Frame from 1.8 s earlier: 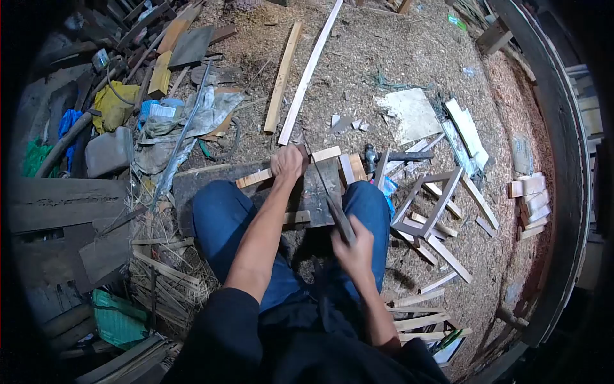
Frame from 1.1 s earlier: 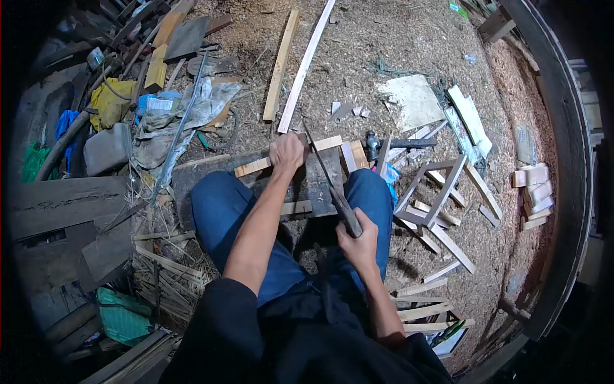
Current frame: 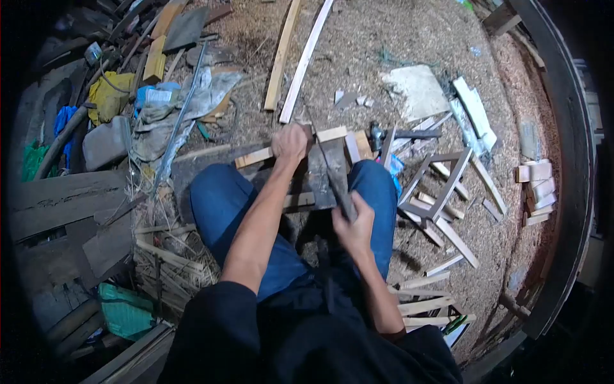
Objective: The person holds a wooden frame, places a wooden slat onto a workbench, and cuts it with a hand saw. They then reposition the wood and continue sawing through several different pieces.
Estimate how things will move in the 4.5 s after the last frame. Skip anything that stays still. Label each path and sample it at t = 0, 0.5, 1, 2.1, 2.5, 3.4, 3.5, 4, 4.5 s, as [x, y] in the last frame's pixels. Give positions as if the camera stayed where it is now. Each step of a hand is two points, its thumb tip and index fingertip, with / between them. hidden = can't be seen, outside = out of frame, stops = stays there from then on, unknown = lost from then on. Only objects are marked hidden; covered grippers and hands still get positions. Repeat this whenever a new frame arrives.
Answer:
hand saw: [328, 167] [330, 161] [331, 169] [330, 178] [329, 184] [322, 159] [321, 158] [321, 158] [326, 172]
left hand: [297, 130]/[294, 139] [298, 128]/[296, 136] [300, 124]/[295, 133] [300, 145]/[299, 133] [304, 146]/[299, 135] [299, 126]/[291, 137] stops
right hand: [338, 204]/[341, 198] [340, 197]/[346, 196] [337, 205]/[342, 196] [339, 213]/[345, 214] [334, 219]/[340, 224] [328, 193]/[332, 198] [327, 192]/[333, 197] [326, 193]/[333, 194] [333, 202]/[338, 202]

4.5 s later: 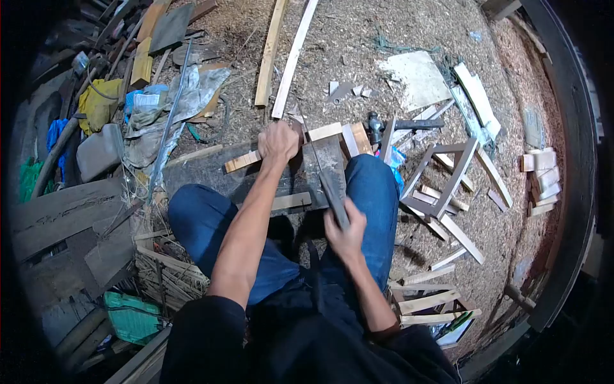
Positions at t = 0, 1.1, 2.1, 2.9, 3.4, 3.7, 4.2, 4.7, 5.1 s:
hand saw: [320, 173] [324, 178] [324, 188] [321, 167] [318, 162] [316, 164] [316, 159] [315, 156] [307, 140]
left hand: [295, 122]/[284, 135] [291, 121]/[282, 133] [297, 146]/[293, 135] [293, 142]/[289, 133] [289, 128]/[286, 128] stops
right hand: [329, 205]/[335, 206] [333, 218]/[340, 218] [330, 225]/[337, 226] [330, 204]/[336, 204] [328, 201]/[336, 203] [325, 203]/[331, 203] [326, 199]/[333, 200] [322, 196]/[330, 195] [314, 179]/[320, 175]

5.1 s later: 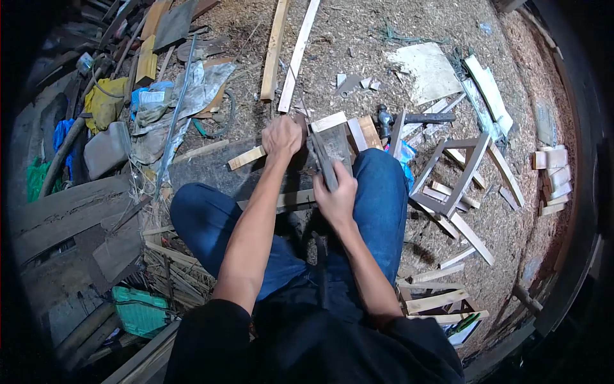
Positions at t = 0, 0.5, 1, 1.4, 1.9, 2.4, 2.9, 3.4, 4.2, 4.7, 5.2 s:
hand saw: [312, 134] [327, 173] [326, 162] [315, 138] [321, 150] [328, 176] [331, 184] [329, 168] [319, 162] stops
left hand: [297, 118]/[288, 130] [296, 113]/[288, 127] [295, 122]/[289, 132] [292, 124]/[288, 128] [296, 118]/[288, 130] [297, 110]/[289, 123] [295, 118]/[288, 129] [295, 120]/[290, 125] [292, 136]/[289, 130] [292, 110]/[288, 125] [289, 112]/[285, 127]
right hand: [319, 175]/[326, 171] [337, 213]/[343, 211] [334, 200]/[341, 195] [326, 180]/[334, 181] [325, 197]/[334, 191] [335, 218]/[341, 216] [335, 226]/[341, 221] [340, 206]/[348, 205] [327, 203]/[336, 204] stops

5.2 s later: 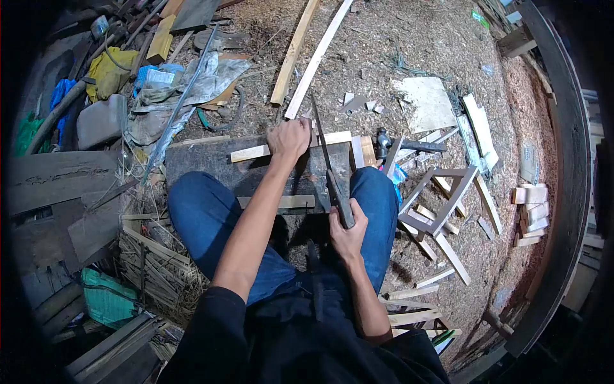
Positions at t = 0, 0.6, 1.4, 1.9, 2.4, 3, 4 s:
hand saw: [328, 168] [326, 167] [321, 151] [331, 187] [331, 185] [332, 183] [324, 152]
right hand: [333, 209]/[339, 211] [331, 204]/[337, 206] [324, 189]/[332, 188] [335, 228]/[339, 221] [336, 223]/[340, 220] [333, 223]/[340, 214] [326, 190]/[335, 186]

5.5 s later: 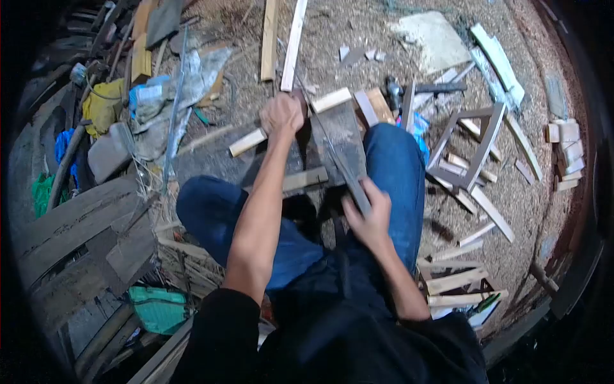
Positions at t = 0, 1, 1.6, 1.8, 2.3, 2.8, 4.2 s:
hand saw: [334, 154] [326, 135] [330, 146] [332, 132] [326, 133] [320, 128] [321, 125]
left hand: [294, 93]/[284, 107] [296, 121]/[294, 108] [301, 118]/[293, 103] [298, 110]/[290, 99] [294, 94]/[288, 108] [297, 95]/[289, 108] [294, 104]/[287, 103]
right hand: [346, 197]/[350, 185] [338, 179]/[348, 178] [341, 189]/[350, 188] [345, 180]/[353, 181] [341, 178]/[348, 179] [335, 170]/[344, 169] [336, 168]/[344, 166]

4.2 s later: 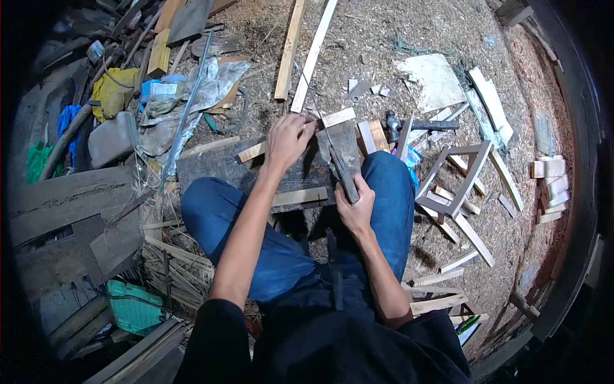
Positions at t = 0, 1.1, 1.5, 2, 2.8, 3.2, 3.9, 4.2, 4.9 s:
hand saw: [331, 147] [329, 161] [329, 156] [340, 170] [341, 185] [335, 181] [338, 192] [342, 207] [336, 188]
short pale wooden slat: [296, 133] [294, 138] [294, 139] [294, 139] [296, 141] [294, 140] [305, 136] [306, 143] [303, 141]
right hand: [339, 186]/[346, 185] [337, 201]/[343, 203] [336, 196]/[343, 200] [352, 210]/[360, 212] [346, 224]/[353, 226] [340, 220]/[348, 225] [336, 222]/[345, 224] [339, 237]/[348, 234] [332, 221]/[341, 220]

